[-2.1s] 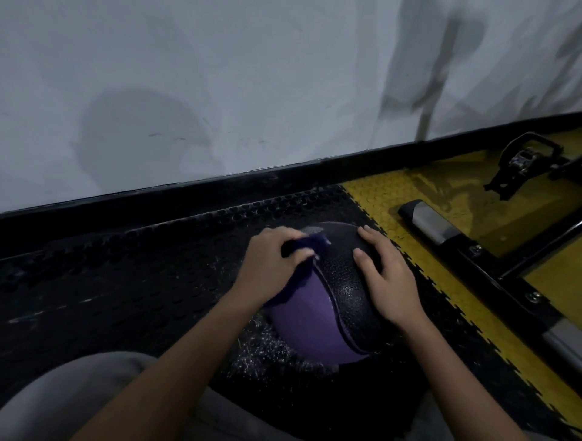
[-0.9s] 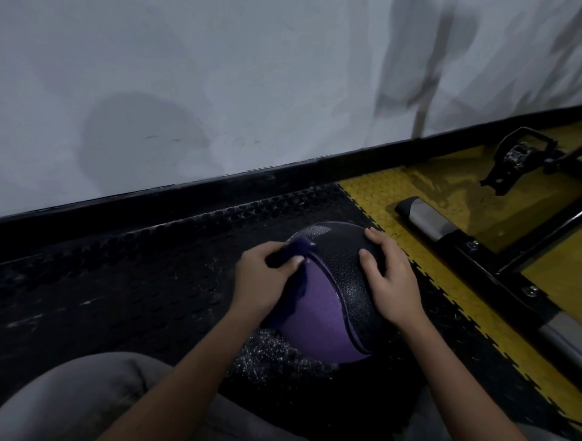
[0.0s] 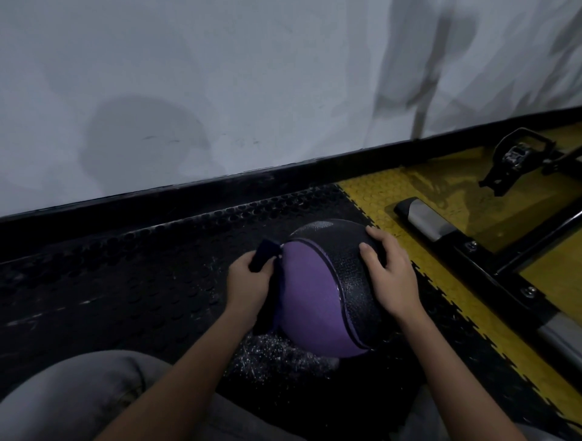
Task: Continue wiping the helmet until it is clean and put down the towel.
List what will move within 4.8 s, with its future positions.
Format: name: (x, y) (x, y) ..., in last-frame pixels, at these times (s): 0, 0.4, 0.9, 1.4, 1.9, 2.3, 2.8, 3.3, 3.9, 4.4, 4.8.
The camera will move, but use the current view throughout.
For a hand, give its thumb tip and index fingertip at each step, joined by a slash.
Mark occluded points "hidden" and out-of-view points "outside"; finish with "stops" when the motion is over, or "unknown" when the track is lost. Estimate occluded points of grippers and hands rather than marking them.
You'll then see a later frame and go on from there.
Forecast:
purple and black medicine ball: (338, 288) (316, 292) (315, 295) (308, 297) (307, 299) (307, 303) (316, 300) (304, 301) (290, 301) (287, 293) (288, 293)
dark blue towel: (271, 277) (268, 250) (271, 249) (268, 247) (268, 245) (292, 250) (271, 246) (268, 244) (278, 238) (260, 236) (242, 237)
left hand: (273, 258)/(274, 252) (273, 234)/(273, 230) (276, 231)/(276, 233) (274, 230)/(277, 233) (275, 228)/(274, 231) (302, 232)/(302, 228) (279, 229)/(281, 231) (276, 227)/(277, 229) (283, 230)/(282, 231) (269, 222)/(266, 223) (248, 229)/(248, 232)
right hand: (363, 242)/(364, 225) (325, 251)/(329, 228) (332, 256)/(334, 231) (321, 261)/(322, 234) (319, 262)/(320, 235) (320, 267)/(322, 241) (335, 265)/(336, 240) (307, 266)/(313, 242) (289, 277)/(298, 228) (302, 275)/(321, 226) (299, 273)/(321, 227)

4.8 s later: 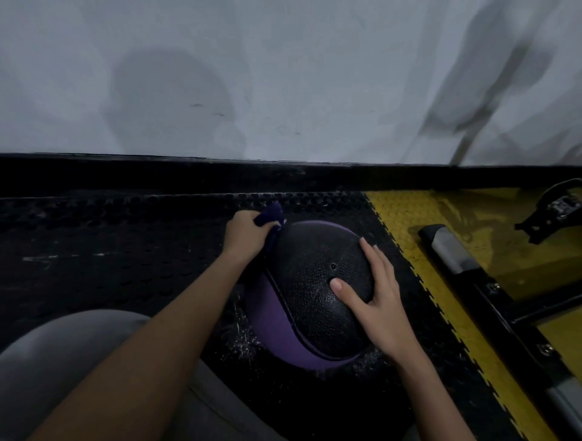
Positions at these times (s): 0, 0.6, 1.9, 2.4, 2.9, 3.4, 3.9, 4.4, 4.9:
dark blue towel: (270, 226) (303, 216) (323, 224) (338, 229) (320, 210) (342, 216) (318, 227) (290, 241) (295, 241)
left hand: (278, 220)/(277, 222) (312, 210)/(302, 208) (335, 217)/(329, 211) (351, 220)/(345, 231) (321, 214)/(320, 218) (346, 215)/(344, 217) (270, 234)/(269, 246) (294, 219)/(299, 224) (310, 212)/(305, 213)
right hand: (330, 278)/(358, 235) (333, 284)/(356, 237) (324, 288)/(356, 236) (327, 312)/(379, 236) (327, 311)/(366, 243) (330, 307)/(369, 244) (331, 301)/(370, 242) (331, 300)/(370, 244) (330, 326)/(371, 245)

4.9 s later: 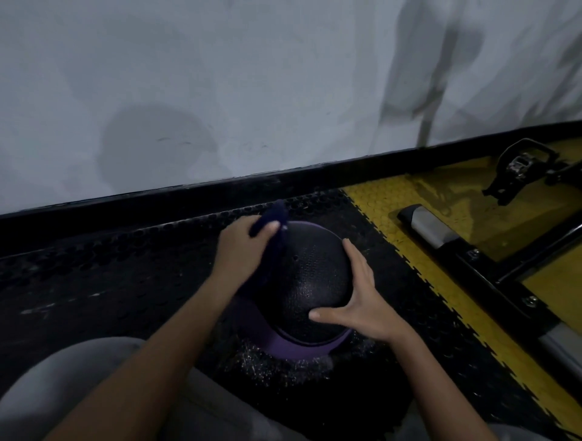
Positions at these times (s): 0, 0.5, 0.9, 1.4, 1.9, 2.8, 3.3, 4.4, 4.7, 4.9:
dark blue towel: (269, 245) (324, 261) (302, 271) (311, 279) (342, 282) (304, 234) (333, 232) (309, 223) (274, 234) (277, 234)
left hand: (277, 216)/(274, 217) (337, 262)/(330, 254) (285, 252)/(288, 239) (307, 248)/(288, 218) (297, 290)/(294, 226) (303, 305)/(266, 214) (303, 302)/(257, 216) (300, 299)/(245, 232) (299, 297)/(241, 233) (299, 298)/(240, 233)
right hand: (308, 314)/(338, 235) (306, 313)/(343, 236) (310, 314)/(345, 235) (330, 265)/(331, 251) (359, 242)/(363, 229) (293, 229)/(290, 220) (324, 213)/(318, 213) (299, 211)/(297, 216) (263, 219)/(260, 225) (267, 220)/(263, 226)

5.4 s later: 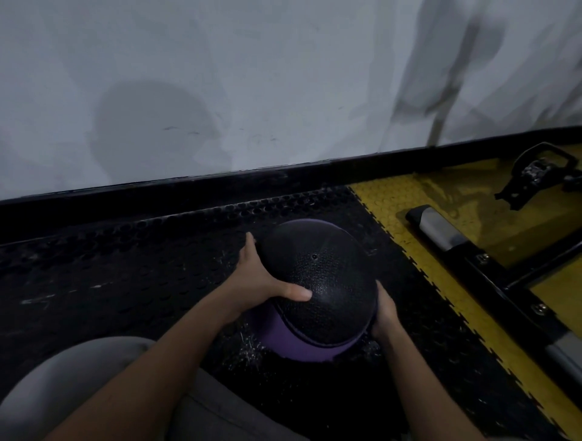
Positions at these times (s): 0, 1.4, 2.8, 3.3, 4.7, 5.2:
purple and black medicine ball: (312, 290) (299, 277) (299, 271) (302, 272) (316, 268) (315, 267)
dark blue towel: hidden (263, 231) (356, 309) (358, 313) (375, 293) (392, 277)
left hand: (312, 297)/(253, 230) (303, 262)/(238, 230) (270, 217)/(272, 234) (238, 226)/(278, 243) (292, 243)/(275, 221) (323, 249)/(308, 212)
right hand: (364, 280)/(354, 284) (268, 220)/(262, 220) (359, 291)/(344, 287) (358, 286)/(348, 279) (386, 274)/(377, 267) (402, 255)/(395, 245)

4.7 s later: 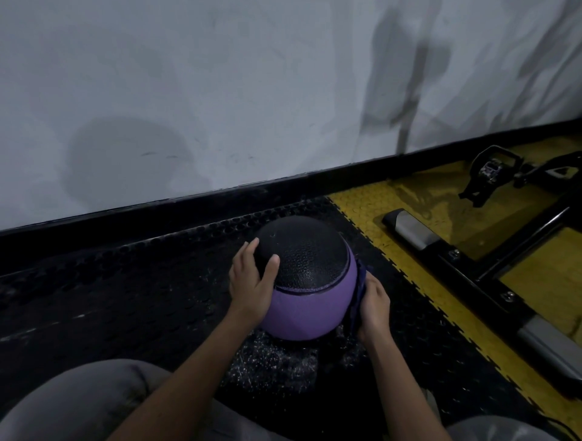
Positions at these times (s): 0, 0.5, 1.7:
purple and black medicine ball: (301, 277) (298, 276) (280, 263)
dark blue towel: (356, 296) (369, 279) (422, 241)
left hand: (273, 254)/(256, 235) (301, 257)/(286, 224) (410, 223)/(410, 214)
right hand: (365, 277)/(357, 270) (377, 257)/(369, 249) (429, 253)/(424, 247)

